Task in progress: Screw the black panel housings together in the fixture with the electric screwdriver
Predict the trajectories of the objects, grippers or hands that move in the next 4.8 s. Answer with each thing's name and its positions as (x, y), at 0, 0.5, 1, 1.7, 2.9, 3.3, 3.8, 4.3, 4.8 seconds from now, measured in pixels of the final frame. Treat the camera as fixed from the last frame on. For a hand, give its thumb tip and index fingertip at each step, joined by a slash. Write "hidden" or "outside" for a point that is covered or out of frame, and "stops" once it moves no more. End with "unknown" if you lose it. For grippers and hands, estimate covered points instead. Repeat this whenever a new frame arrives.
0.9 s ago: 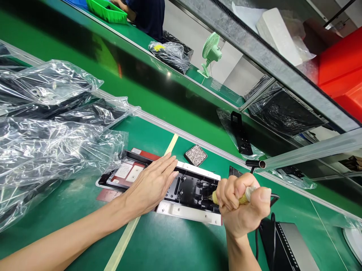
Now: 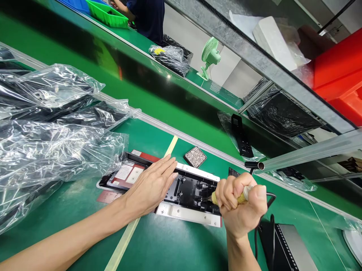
yellow-handled corded electric screwdriver: (228, 198) (232, 199) (241, 184) (232, 180) (241, 177) (241, 177) (240, 178) (245, 179) (243, 178)
left hand: (176, 176)/(179, 162) (176, 176)/(178, 163) (175, 176)/(178, 162) (175, 177)/(178, 163) (198, 170)/(195, 167) (243, 154)/(237, 163) (250, 156)/(251, 170) (261, 154)/(248, 175) (248, 152)/(247, 166)
right hand: (261, 182)/(238, 199) (261, 188)/(246, 206) (282, 167)/(258, 185) (259, 162)/(242, 179) (254, 159)/(232, 173) (255, 160)/(234, 153) (255, 160)/(238, 141) (253, 161)/(239, 142) (255, 159)/(231, 157)

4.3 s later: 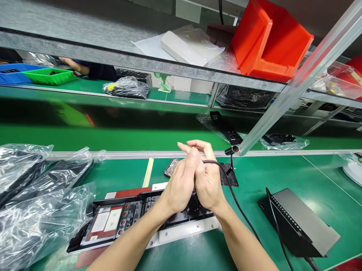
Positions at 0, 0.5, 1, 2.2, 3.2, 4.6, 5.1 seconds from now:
left hand: (195, 149)/(204, 170) (186, 151)/(205, 160) (183, 153)/(201, 166) (182, 154)/(196, 167) (182, 155)/(199, 168) (186, 151)/(204, 161) (197, 147)/(209, 158)
right hand: (196, 157)/(180, 145) (193, 156)/(175, 163) (191, 156)/(179, 167) (189, 156)/(180, 169) (188, 158)/(179, 168) (190, 156)/(175, 157) (189, 156)/(176, 142)

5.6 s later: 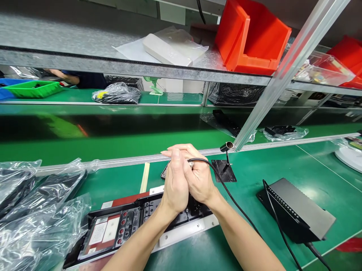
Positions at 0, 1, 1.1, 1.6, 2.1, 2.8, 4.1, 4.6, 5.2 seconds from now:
left hand: (176, 151)/(198, 159) (172, 152)/(200, 163) (173, 153)/(199, 163) (174, 153)/(198, 162) (174, 152)/(199, 166) (174, 153)/(198, 166) (172, 156)/(191, 169) (173, 154)/(192, 166) (172, 155)/(188, 169)
right hand: (179, 158)/(163, 154) (176, 158)/(168, 167) (176, 159)/(168, 167) (177, 158)/(168, 169) (178, 157)/(170, 168) stops

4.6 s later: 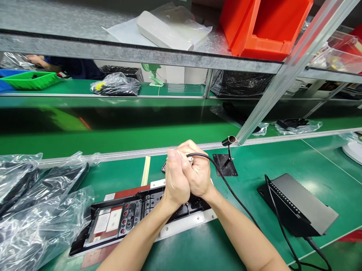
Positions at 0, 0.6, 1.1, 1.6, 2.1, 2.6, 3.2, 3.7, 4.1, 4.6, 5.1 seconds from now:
left hand: (172, 149)/(192, 161) (171, 150)/(189, 165) (170, 151)/(189, 168) (170, 152)/(187, 166) (172, 151)/(190, 167) (171, 152)/(185, 169) (170, 152)/(184, 170) (172, 151)/(188, 169) (171, 152)/(184, 170) stops

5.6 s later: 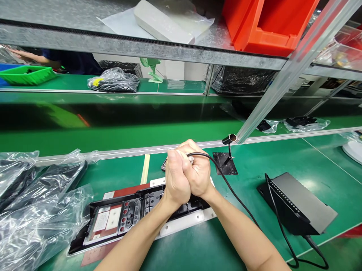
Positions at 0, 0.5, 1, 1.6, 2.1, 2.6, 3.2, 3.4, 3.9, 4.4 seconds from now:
yellow-handled corded electric screwdriver: (188, 171) (188, 171) (187, 172) (188, 172) (190, 169) (183, 171) (180, 173) stops
left hand: (171, 151)/(185, 170) (171, 152)/(184, 171) (170, 153)/(184, 171) (173, 152)/(189, 171) (180, 149)/(201, 167) (152, 165)/(164, 172) (154, 195)/(157, 181) stops
right hand: (177, 156)/(173, 164) (177, 155)/(171, 164) (177, 156)/(170, 164) (176, 156)/(171, 165) (181, 153)/(172, 159) (184, 149)/(172, 163) (182, 150)/(185, 168) stops

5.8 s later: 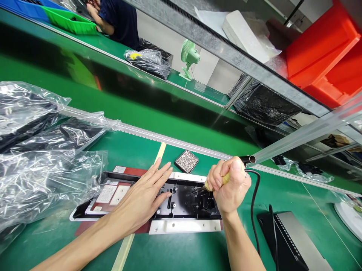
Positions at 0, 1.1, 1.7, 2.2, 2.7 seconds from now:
yellow-handled corded electric screwdriver: (219, 181) (222, 181) (224, 184) (240, 184) (213, 200)
right hand: (235, 159)/(226, 177) (239, 161)/(227, 178) (235, 164)/(230, 182) (265, 163)/(253, 183) (241, 170)/(225, 198)

